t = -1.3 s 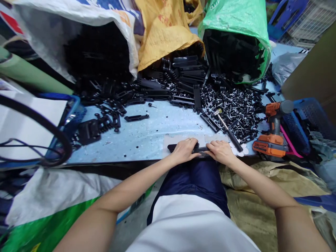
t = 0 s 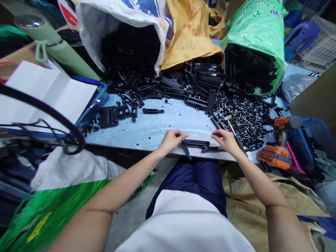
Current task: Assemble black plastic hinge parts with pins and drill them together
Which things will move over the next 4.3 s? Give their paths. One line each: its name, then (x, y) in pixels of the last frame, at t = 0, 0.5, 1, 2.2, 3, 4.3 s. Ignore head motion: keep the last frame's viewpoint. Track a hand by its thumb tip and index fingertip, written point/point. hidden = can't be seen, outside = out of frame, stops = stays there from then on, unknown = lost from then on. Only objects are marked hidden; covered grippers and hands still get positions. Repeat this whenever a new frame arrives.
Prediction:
black plastic hinge body: (196, 143) (196, 142) (196, 142) (194, 146) (198, 140) (187, 110)
long black plastic lever: (213, 149) (213, 149) (213, 151) (213, 149) (201, 144) hidden
black plastic hinge body: (217, 125) (217, 125) (217, 125) (217, 125) hidden (199, 134)
short black plastic link: (153, 111) (153, 111) (153, 111) (153, 111) (153, 111) (182, 138)
left hand: (188, 135)/(182, 139) (189, 140)/(183, 136) (187, 143)/(187, 139) (204, 153)/(203, 143) (203, 147)/(202, 131) (181, 140)/(185, 135)
right hand: (210, 135)/(211, 135) (209, 144)/(206, 145) (209, 152)/(207, 142) (211, 151)/(210, 143) (203, 126)/(205, 120) (194, 134)/(193, 127)

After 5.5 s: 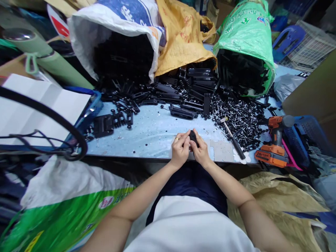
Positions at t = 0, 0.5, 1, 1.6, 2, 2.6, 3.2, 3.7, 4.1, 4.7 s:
black plastic hinge body: (193, 138) (196, 151) (198, 150) (187, 150) (185, 152) (196, 152) (196, 152) (196, 152) (197, 151) (199, 151)
short black plastic link: (189, 139) hidden hidden hidden hidden hidden hidden (190, 156) (190, 156) (195, 158)
long black plastic lever: hidden hidden (220, 82) (210, 160) (206, 159) (208, 158) (214, 158) stops
left hand: (187, 139)/(190, 131) (190, 147)/(199, 145) (191, 149)/(198, 144) (196, 151)/(199, 146) (203, 164)/(200, 150) (213, 138)/(215, 135) (213, 132)/(214, 132) (180, 143)/(182, 144) (181, 146)/(185, 149) (193, 153)/(195, 148)
right hand: (189, 141)/(190, 129) (228, 91)/(231, 88) (217, 86)/(220, 83) (215, 161)/(215, 156) (209, 160)/(211, 157) (213, 160)/(216, 157) (242, 122)/(239, 122) (221, 134)/(224, 136) (209, 145)/(211, 150) (208, 152)/(206, 153)

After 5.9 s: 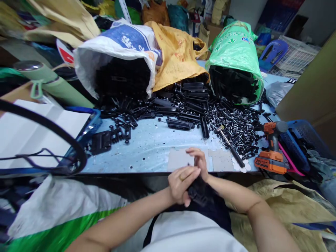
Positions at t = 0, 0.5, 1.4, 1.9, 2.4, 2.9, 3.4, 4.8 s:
black plastic hinge body: (197, 192) (181, 127) (182, 130) stops
black plastic hinge body: (204, 127) (209, 126) (197, 146) (202, 156) (207, 151) (197, 147) (200, 159) (198, 160)
short black plastic link: hidden hidden (164, 125) (180, 136) (200, 151) (191, 146) (194, 170) hidden
left hand: (190, 200)/(201, 171) (194, 130)/(192, 119) (165, 127)/(163, 127) unknown
right hand: (199, 158)/(189, 153) (206, 126)/(207, 127) (195, 153)/(194, 145) (200, 146)/(194, 140) (204, 154)/(199, 141) (195, 146)/(193, 135) (192, 108)/(189, 101) (242, 103)/(244, 106)

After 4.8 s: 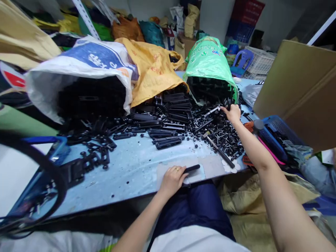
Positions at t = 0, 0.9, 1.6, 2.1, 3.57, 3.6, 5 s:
black plastic hinge body: (188, 170) (187, 166) (181, 173) (178, 175) (175, 176) (176, 175) (188, 167)
short black plastic link: hidden (191, 163) hidden hidden hidden hidden (184, 178)
long black plastic lever: (227, 105) (206, 186) (205, 175) (200, 177) (199, 175) (199, 174) (210, 168)
left hand: (186, 174)/(186, 169) (195, 166)/(187, 158) (188, 173)/(190, 168) (199, 184)/(192, 169) (195, 179)/(189, 171) (195, 180)/(189, 171) (169, 166)/(167, 165)
right hand: (221, 107)/(225, 110) (199, 172)/(193, 168) (205, 175)/(204, 169) (201, 180)/(204, 175) (200, 173)/(201, 169) (200, 173)/(201, 170) (228, 133)/(227, 132)

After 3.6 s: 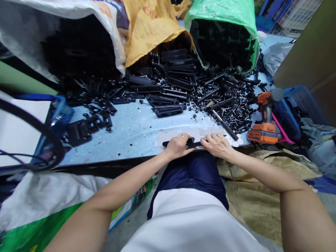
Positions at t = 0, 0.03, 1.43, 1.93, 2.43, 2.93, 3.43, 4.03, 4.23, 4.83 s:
black plastic hinge body: (177, 143) (177, 143) (190, 137) (191, 137) (191, 137) (190, 136) (190, 136) (188, 136) stops
long black plastic lever: (199, 144) (199, 144) (212, 139) stops
left hand: (196, 149)/(191, 141) (196, 149)/(190, 141) (170, 134)/(169, 133) (179, 137)/(182, 135) (177, 137)/(180, 135) (176, 137)/(179, 136) (177, 136)/(179, 135) (179, 143)/(177, 145) (185, 146)/(183, 150) (185, 144)/(184, 147)
right hand: (201, 143)/(203, 140) (202, 143)/(203, 141) (238, 107)/(237, 105) (240, 106)/(238, 104) (234, 113)/(233, 111) (223, 114)/(221, 111) (208, 132)/(205, 133) (192, 140)/(188, 134) (178, 143)/(173, 135) (179, 140)/(173, 135)

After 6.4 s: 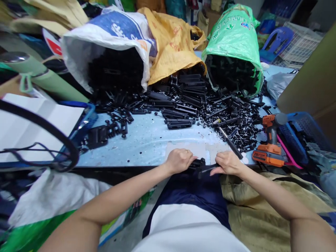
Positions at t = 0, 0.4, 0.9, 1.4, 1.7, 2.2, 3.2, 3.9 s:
black plastic hinge body: (193, 164) (196, 201) (181, 131) (177, 133) stops
long black plastic lever: (209, 169) (204, 204) hidden hidden hidden hidden hidden hidden
black plastic hinge body: hidden hidden (188, 109) (188, 114) (200, 149) (202, 152) (194, 145) (191, 154)
short black plastic link: hidden hidden hidden (108, 124) (144, 131) (171, 144) (188, 145) hidden
left hand: (196, 160)/(189, 164) (178, 202)/(197, 189) (184, 134)/(183, 126) (120, 127)/(121, 126) (144, 136)/(143, 131) (171, 144)/(174, 141) (186, 147)/(189, 138) (192, 152)/(194, 146)
right hand: (212, 179)/(219, 169) (208, 185)/(191, 179) (192, 112)/(192, 111) (193, 118)/(194, 117) (203, 152)/(200, 143) (203, 155)/(200, 147) (190, 150)/(187, 138) (214, 111)/(212, 110)

